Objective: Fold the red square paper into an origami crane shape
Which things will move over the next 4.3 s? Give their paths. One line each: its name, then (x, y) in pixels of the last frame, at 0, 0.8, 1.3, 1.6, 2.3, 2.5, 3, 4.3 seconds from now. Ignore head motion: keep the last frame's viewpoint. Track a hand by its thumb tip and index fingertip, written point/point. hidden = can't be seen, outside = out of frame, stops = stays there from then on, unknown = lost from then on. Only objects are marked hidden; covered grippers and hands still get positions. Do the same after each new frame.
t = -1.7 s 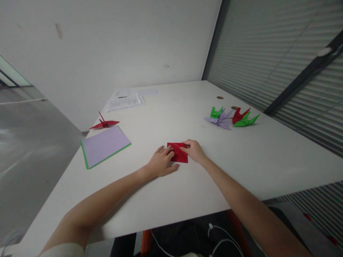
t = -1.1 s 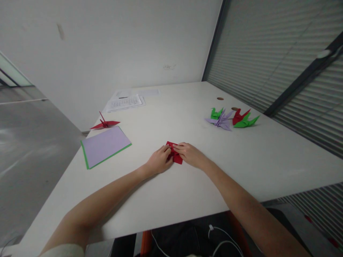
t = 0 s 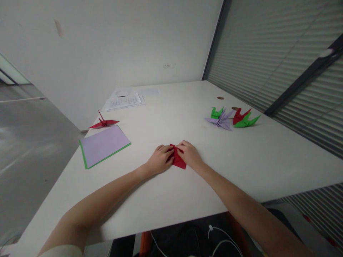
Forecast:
right hand: (178, 149)/(174, 149) (175, 152)/(171, 152) (176, 152)/(171, 152) (177, 153)/(170, 153) (176, 153)/(169, 152) (176, 153)/(169, 153) (177, 154)/(169, 153) (180, 155)/(176, 158)

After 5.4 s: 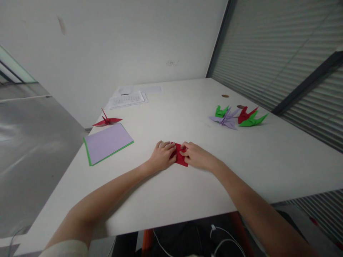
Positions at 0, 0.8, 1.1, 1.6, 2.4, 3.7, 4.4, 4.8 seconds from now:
red folded square paper: (180, 155) (180, 154) (182, 155) (182, 155) (182, 155) (190, 160) stops
left hand: (176, 155)/(178, 149) (178, 155)/(182, 151) (177, 155)/(182, 150) (178, 155)/(181, 149) (178, 156)/(181, 149) (183, 175)/(188, 168) (185, 179)/(191, 174) (186, 179)/(194, 174)
right hand: (183, 156)/(182, 159) (182, 163)/(180, 155) (180, 165)/(178, 155) (176, 175)/(178, 152) (178, 179)/(182, 156) (192, 152)/(192, 153) stops

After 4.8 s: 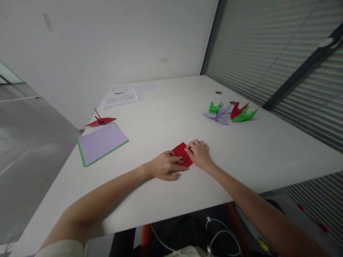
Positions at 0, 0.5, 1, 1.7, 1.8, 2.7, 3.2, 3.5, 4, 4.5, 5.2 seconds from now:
left hand: (180, 175)/(188, 170) (179, 176)/(186, 171) (175, 170)/(181, 171) (175, 173)/(185, 170) (176, 174)/(183, 172) (179, 177)/(185, 172) stops
right hand: (186, 148)/(187, 150) (186, 148)/(187, 150) (186, 148)/(187, 150) (186, 148)/(187, 150) (186, 148)/(187, 150) (189, 146)/(193, 148) (188, 147)/(190, 149) (187, 147)/(189, 150) (182, 144)/(183, 147) (179, 145)/(178, 147) (183, 138)/(182, 139)

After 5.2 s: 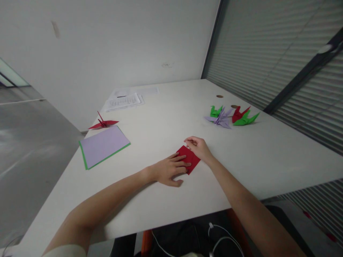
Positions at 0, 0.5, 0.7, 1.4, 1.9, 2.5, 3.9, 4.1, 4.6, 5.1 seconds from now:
red folded square paper: (188, 160) (188, 160) (185, 157) (176, 153) (173, 147) stops
left hand: (181, 183)/(188, 175) (181, 183)/(187, 174) (182, 182)/(186, 172) (179, 160)/(176, 159) (171, 156)/(177, 151) (174, 157)/(178, 154) (170, 163)/(174, 162) (170, 162)/(172, 162) (175, 162)/(176, 155) (174, 156)/(173, 156)
right hand: (185, 141)/(184, 142) (189, 153)/(190, 153) (189, 149)/(187, 150) (189, 149)/(178, 149) (180, 156)/(175, 154) (176, 156)/(173, 156) (179, 150)/(183, 151) (180, 150)/(183, 152) (182, 155)/(182, 155) (180, 151)/(182, 152)

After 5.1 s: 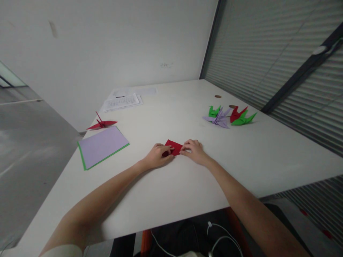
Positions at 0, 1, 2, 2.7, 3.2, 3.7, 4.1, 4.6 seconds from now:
left hand: (173, 156)/(172, 156) (170, 153)/(175, 152) (172, 156)/(173, 145) (172, 154)/(175, 148) (173, 154)/(176, 151) (173, 154)/(175, 152) stops

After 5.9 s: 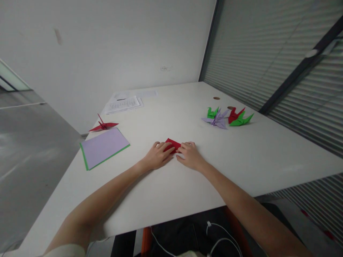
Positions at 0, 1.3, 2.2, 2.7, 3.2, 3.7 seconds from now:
red folded square paper: (173, 146) (173, 159) (173, 157) (174, 154) stops
left hand: (172, 157)/(176, 150) (174, 159)/(172, 153) (175, 160)/(172, 150) (165, 156)/(174, 155) (174, 162)/(175, 154) (173, 157)/(175, 152)
right hand: (176, 155)/(177, 154) (176, 156)/(173, 154) (174, 150)/(179, 153) (180, 155)/(177, 153) (180, 157)/(178, 158) (181, 150)/(180, 152)

